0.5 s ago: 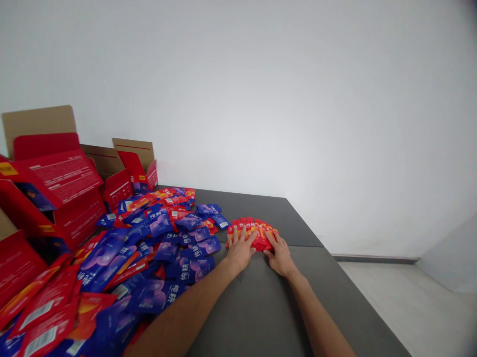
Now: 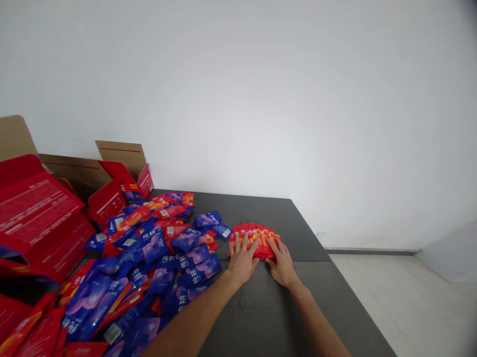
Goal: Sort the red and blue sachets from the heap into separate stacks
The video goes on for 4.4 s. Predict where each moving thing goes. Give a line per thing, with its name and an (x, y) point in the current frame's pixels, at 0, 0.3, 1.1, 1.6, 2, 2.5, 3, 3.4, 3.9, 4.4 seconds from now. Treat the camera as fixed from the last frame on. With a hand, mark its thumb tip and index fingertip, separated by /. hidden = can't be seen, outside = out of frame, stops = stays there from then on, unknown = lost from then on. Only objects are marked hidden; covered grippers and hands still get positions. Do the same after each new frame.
fanned stack of red sachets: (254, 239) (254, 239) (255, 239) (261, 231) (268, 223) (272, 214) (275, 207) (276, 205) stops
left hand: (258, 261)/(257, 239) (258, 258)/(257, 235) (246, 253)/(255, 237) (257, 243)/(263, 227) (264, 231)/(269, 218) (269, 219)/(274, 208) (275, 211)/(278, 201) (275, 208)/(279, 199) (276, 208)/(279, 196) (262, 222)/(264, 207)
right hand: (270, 258)/(269, 240) (270, 257)/(269, 239) (270, 253)/(267, 238) (278, 241)/(275, 228) (284, 231)/(280, 220) (289, 221)/(284, 210) (290, 213)/(287, 203) (289, 210)/(287, 200) (293, 209)/(290, 196) (284, 219)/(285, 205)

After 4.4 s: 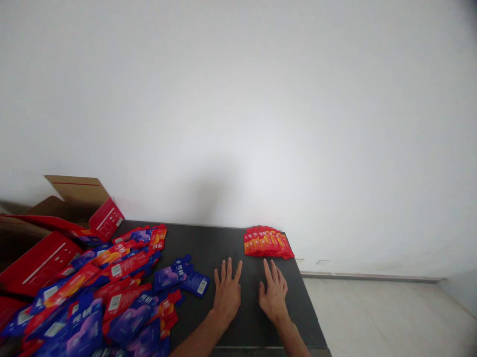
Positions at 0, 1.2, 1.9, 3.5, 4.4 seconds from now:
left hand: (236, 285)/(241, 262) outside outside outside outside
right hand: (266, 282)/(268, 261) outside outside outside outside

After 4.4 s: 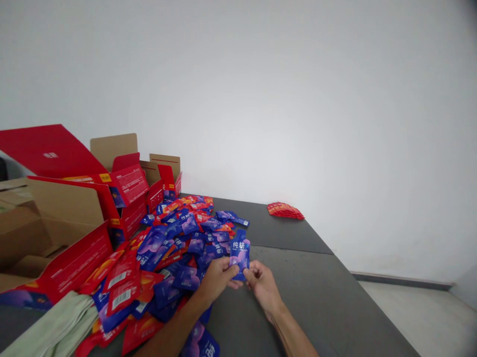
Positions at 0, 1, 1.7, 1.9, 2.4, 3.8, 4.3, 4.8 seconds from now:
blue sachet: (239, 257) (244, 271) (257, 268) stops
blue sachet: (224, 248) (224, 248) (229, 247) (230, 247) (240, 259) (229, 279) (241, 268) (248, 267)
left hand: (241, 266)/(242, 269) (241, 283)/(243, 267) (229, 257)/(235, 248) (230, 255)/(233, 249) (232, 259)/(243, 255) (231, 256)/(228, 267) (242, 271)/(237, 265) (245, 271)/(246, 270)
right hand: (244, 268)/(246, 276) (252, 268)/(256, 255) (259, 282)/(251, 271) (260, 280)/(252, 273) (256, 260)/(248, 259) (235, 276)/(243, 291) (261, 276)/(255, 264) (259, 290)/(255, 265)

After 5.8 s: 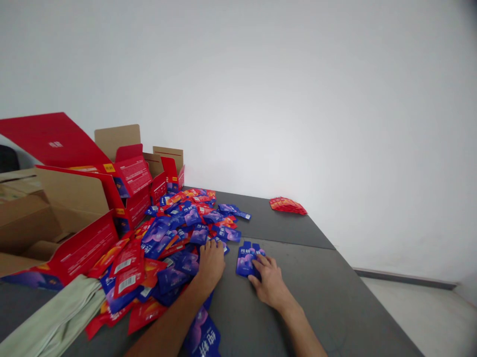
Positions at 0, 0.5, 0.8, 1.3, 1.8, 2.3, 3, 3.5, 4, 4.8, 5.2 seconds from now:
blue sachet: (216, 248) (217, 248) (220, 245) (244, 261) (239, 270) (240, 277) (238, 278) (248, 262) (236, 252) (234, 277) (239, 272)
left hand: (218, 252)/(221, 244) (218, 248)/(218, 248) (224, 239)/(225, 246) (243, 252)/(242, 260) (239, 247)/(234, 256) (242, 247)/(234, 257) (240, 240)/(236, 253) (242, 260)/(240, 248) (232, 251)/(231, 250) (240, 256)/(241, 263) (242, 261)/(239, 261)
right hand: (253, 277)/(251, 260) (252, 277)/(248, 260) (248, 270)/(247, 256) (254, 254)/(253, 265) (247, 259)/(247, 267) (248, 259)/(246, 268) (244, 262)/(249, 274) (258, 252)/(255, 255) (246, 264)/(243, 252) (244, 261)/(240, 262) (253, 255)/(250, 263)

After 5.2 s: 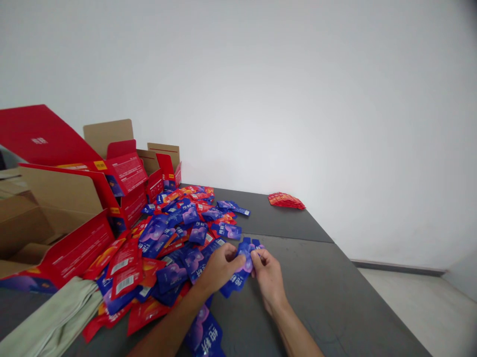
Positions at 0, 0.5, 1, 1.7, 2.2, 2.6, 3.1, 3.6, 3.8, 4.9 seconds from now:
blue sachet: (259, 249) (259, 249) (258, 256) (262, 255) (272, 254) (272, 254) (271, 251) (269, 243) stops
blue sachet: (248, 247) (248, 247) (247, 255) (252, 255) (262, 254) (263, 253) (262, 251) (262, 243) stops
blue sachet: (240, 269) (237, 253) (236, 253) (242, 254) (252, 253) (252, 252) (253, 250) (251, 241) stops
left hand: (242, 257)/(239, 257) (229, 242)/(225, 241) (235, 255)/(231, 246) (243, 274)/(249, 256) (258, 271)/(261, 257) unknown
right hand: (253, 251)/(250, 260) (247, 258)/(246, 255) (261, 256)/(257, 247) (259, 274)/(252, 258) (270, 276)/(263, 253) (270, 276)/(262, 255) (270, 272)/(262, 254) (269, 259)/(263, 245) stops

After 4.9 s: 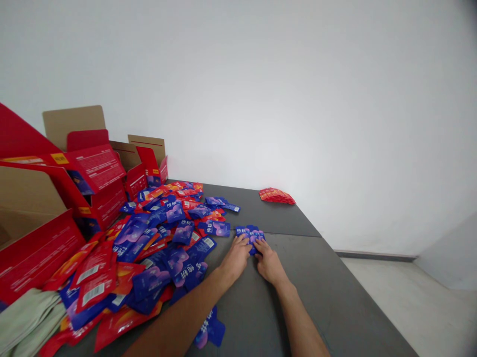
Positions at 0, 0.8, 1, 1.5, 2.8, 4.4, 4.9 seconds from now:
blue sachet: (217, 229) (217, 229) (217, 229) (217, 229) (221, 242) (239, 236) (237, 237)
left hand: (249, 254)/(257, 249) (250, 251)/(256, 246) (252, 251)/(257, 246) (247, 243)/(252, 232) unknown
right hand: (260, 257)/(253, 242) (264, 256)/(258, 237) (265, 255)/(260, 239) (264, 254)/(259, 237) (226, 252)/(228, 254) (250, 251)/(246, 239) (247, 251)/(248, 237)

